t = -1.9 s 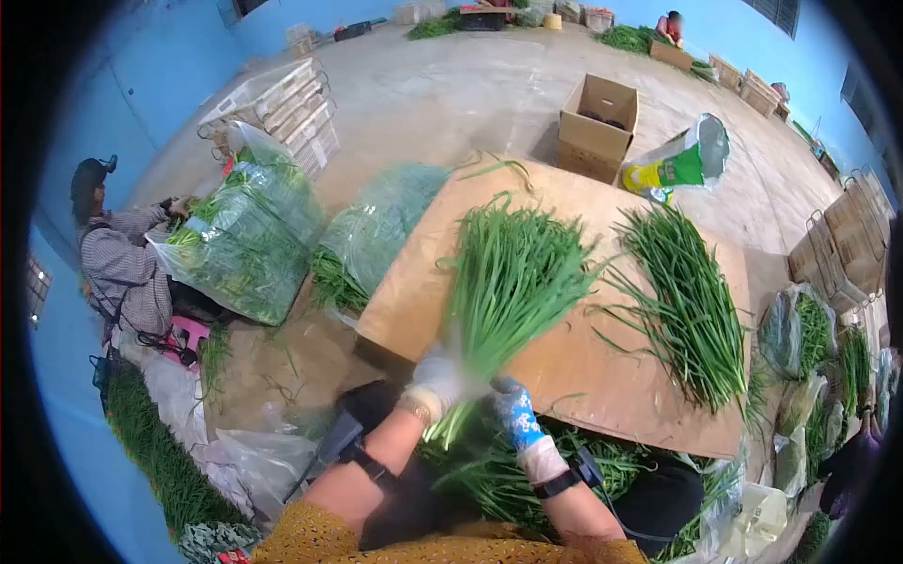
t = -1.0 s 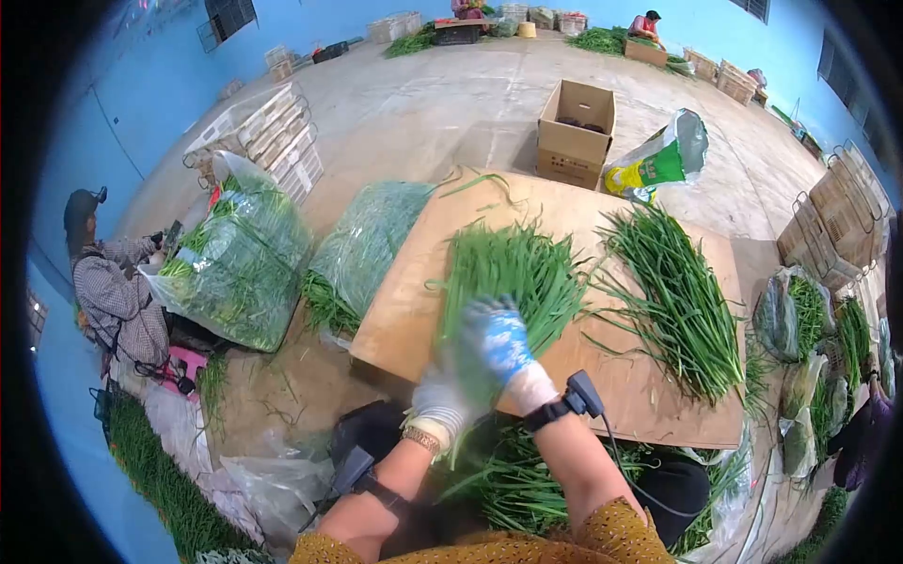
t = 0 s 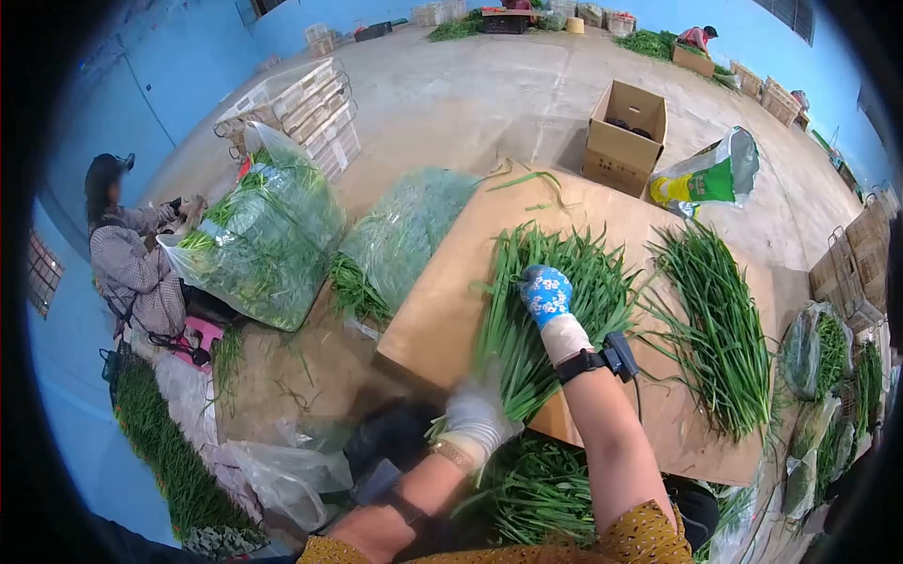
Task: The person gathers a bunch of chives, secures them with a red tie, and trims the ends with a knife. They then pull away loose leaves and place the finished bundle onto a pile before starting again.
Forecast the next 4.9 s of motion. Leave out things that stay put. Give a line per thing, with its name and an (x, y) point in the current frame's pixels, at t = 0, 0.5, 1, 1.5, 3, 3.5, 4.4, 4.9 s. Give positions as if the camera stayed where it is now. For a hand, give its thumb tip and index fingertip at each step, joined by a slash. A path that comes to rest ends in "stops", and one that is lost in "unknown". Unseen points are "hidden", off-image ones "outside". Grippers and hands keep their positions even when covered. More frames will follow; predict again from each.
bunch of chives: (536, 331) (536, 335) (546, 348) (529, 349) (544, 347) (546, 343) (585, 379) (565, 362)
left hand: (513, 423)/(489, 359) (519, 422)/(484, 358) (524, 431)/(483, 354) (520, 420)/(475, 355) (531, 428)/(479, 357) (504, 402)/(475, 347) (526, 398)/(503, 387) (508, 377)/(479, 362)
right hand: (518, 285)/(525, 281) (629, 264)/(622, 266) (563, 390)/(574, 373) (572, 400)/(575, 388) (553, 409)/(562, 394) (619, 462)/(627, 439) outside outside

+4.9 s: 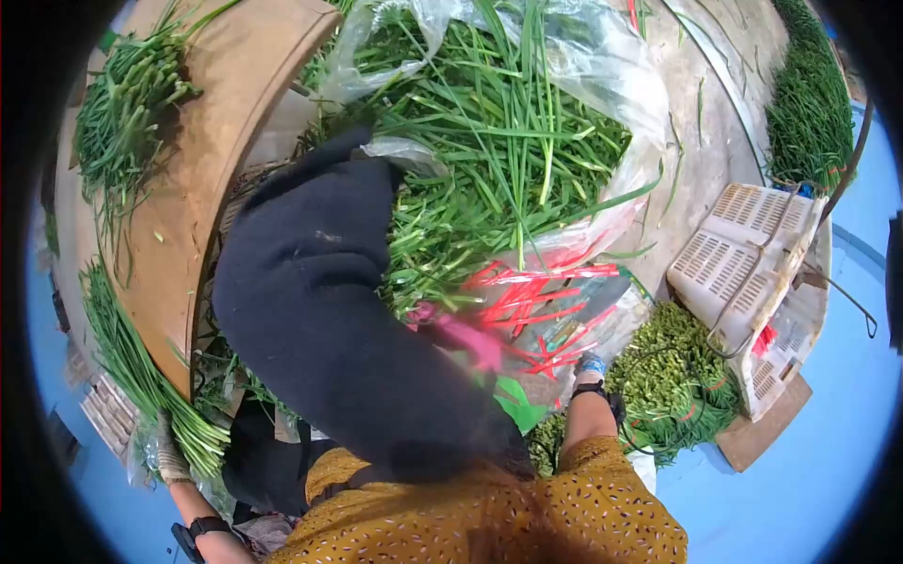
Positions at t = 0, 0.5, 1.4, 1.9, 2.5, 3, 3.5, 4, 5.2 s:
red tie: hidden hidden hidden hidden hidden (567, 293) (675, 276) (178, 507) (165, 369)
left hand: (158, 411)/(167, 406) (156, 413)/(168, 408) (166, 412)/(167, 408) (165, 412)/(167, 407) (159, 417)/(164, 411) (156, 430)/(166, 420) (158, 486)/(153, 489) (205, 550)/(189, 505) (197, 415)/(204, 413)
right hand: (580, 349)/(586, 353) (534, 355)/(552, 361) (522, 368)/(531, 357) (523, 337)/(528, 334) (548, 281)/(551, 278) (553, 283)/(548, 286) (665, 290)/(664, 274) (137, 502)/(127, 489) (170, 392)/(173, 385)

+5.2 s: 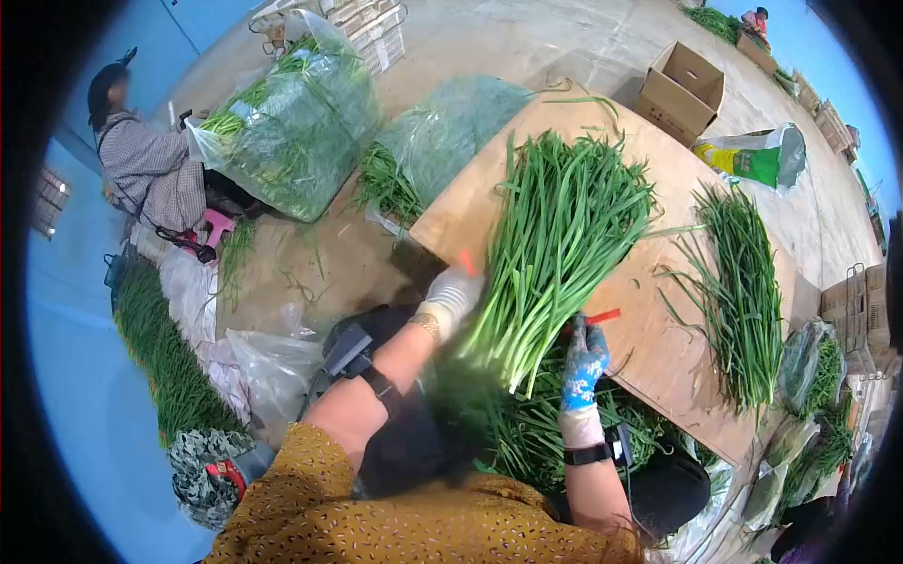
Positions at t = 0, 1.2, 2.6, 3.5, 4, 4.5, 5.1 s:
bunch of chives: (557, 251) (554, 272) (562, 267) (606, 306) (706, 226) (650, 152) (527, 140)
red tie: (593, 319) (536, 327) (531, 338) (575, 403) (618, 386) (623, 279) (660, 288)
left hand: (476, 281)/(469, 285) (508, 328)/(505, 322) (544, 378)/(500, 311) (563, 400)/(573, 376) (636, 403)/(644, 319) (643, 292)/(647, 217) (640, 291)/(636, 233)
right hand: (576, 322)/(575, 322) (547, 338)/(544, 325) (544, 338)/(541, 336) (597, 391)/(592, 390) (631, 383)/(632, 374) (645, 265)/(648, 252) (679, 257)/(677, 251)

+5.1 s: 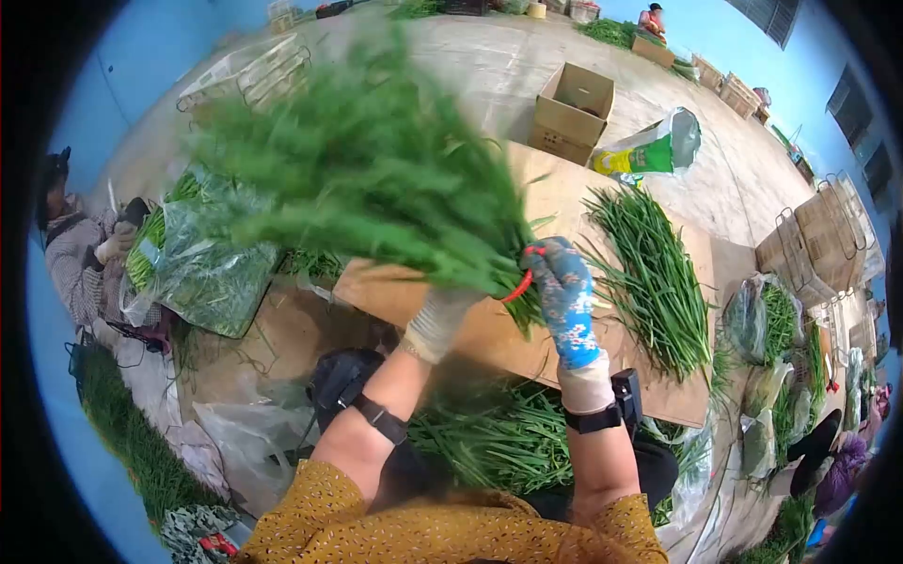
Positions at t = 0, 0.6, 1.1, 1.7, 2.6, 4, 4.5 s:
bunch of chives: (402, 197) (456, 288) (462, 292) (465, 289) (462, 292) (462, 302) (460, 303)
red tie: (522, 286) (515, 292) (511, 295) (507, 286) (506, 288) (510, 315) (510, 315)
left hand: (507, 293)/(499, 250) (499, 336)/(528, 268) (492, 331)/(520, 269) (504, 323)/(518, 261) (503, 326)/(515, 262) (503, 346)/(515, 276) (502, 343)/(514, 277)
right hand: (532, 258)/(529, 253) (487, 327)/(498, 316) (500, 322)/(500, 316) (577, 321)/(579, 320) (577, 415)/(566, 413) (590, 335)/(594, 332) (560, 329)/(562, 326)

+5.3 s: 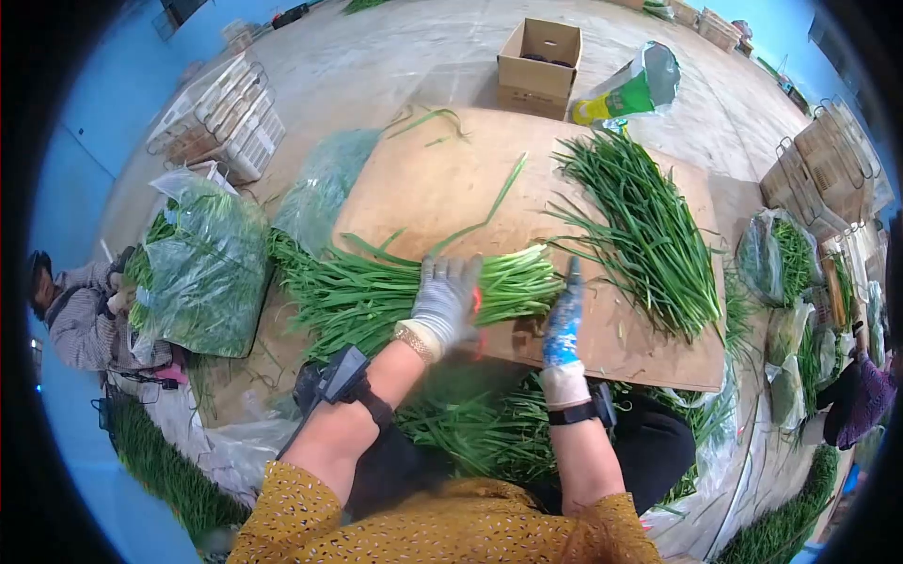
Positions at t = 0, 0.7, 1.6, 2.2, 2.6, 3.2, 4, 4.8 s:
left hand: (479, 333)/(474, 254) (473, 341)/(475, 251) (469, 335)/(476, 254) (469, 335)/(474, 250) (477, 323)/(475, 249) (475, 329)/(472, 246) (472, 322)/(457, 269) (481, 322)/(467, 251)
right hand: (576, 277)/(579, 259) (528, 269)/(536, 242) (578, 288)/(579, 287) (605, 458)/(607, 453) (528, 346)/(533, 331) (478, 350)/(476, 344) (460, 229)/(461, 227) (521, 422)/(502, 402)

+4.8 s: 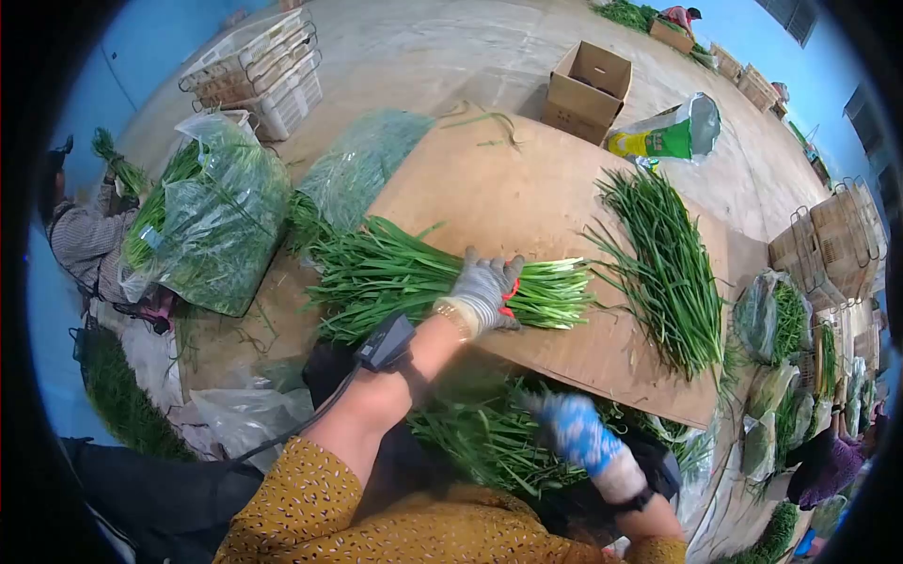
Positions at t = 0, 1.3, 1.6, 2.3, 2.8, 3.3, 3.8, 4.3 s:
bunch of chives: (444, 285) (451, 278) (449, 281) (449, 275) (452, 280) (456, 275) stops
left hand: (516, 328)/(515, 257) (509, 314)/(518, 307) (518, 277)/(522, 276) (512, 266)/(509, 267) (506, 321)/(511, 326) (519, 310)/(533, 301) (510, 255)/(509, 252) (516, 258)/(520, 251)
right hand: (540, 429)/(526, 407) (524, 271)/(528, 264) (524, 271)/(524, 260) (522, 267)/(526, 263) (523, 261)/(527, 256) (522, 260)/(525, 256) (525, 251)/(526, 248) (527, 272)/(530, 265)

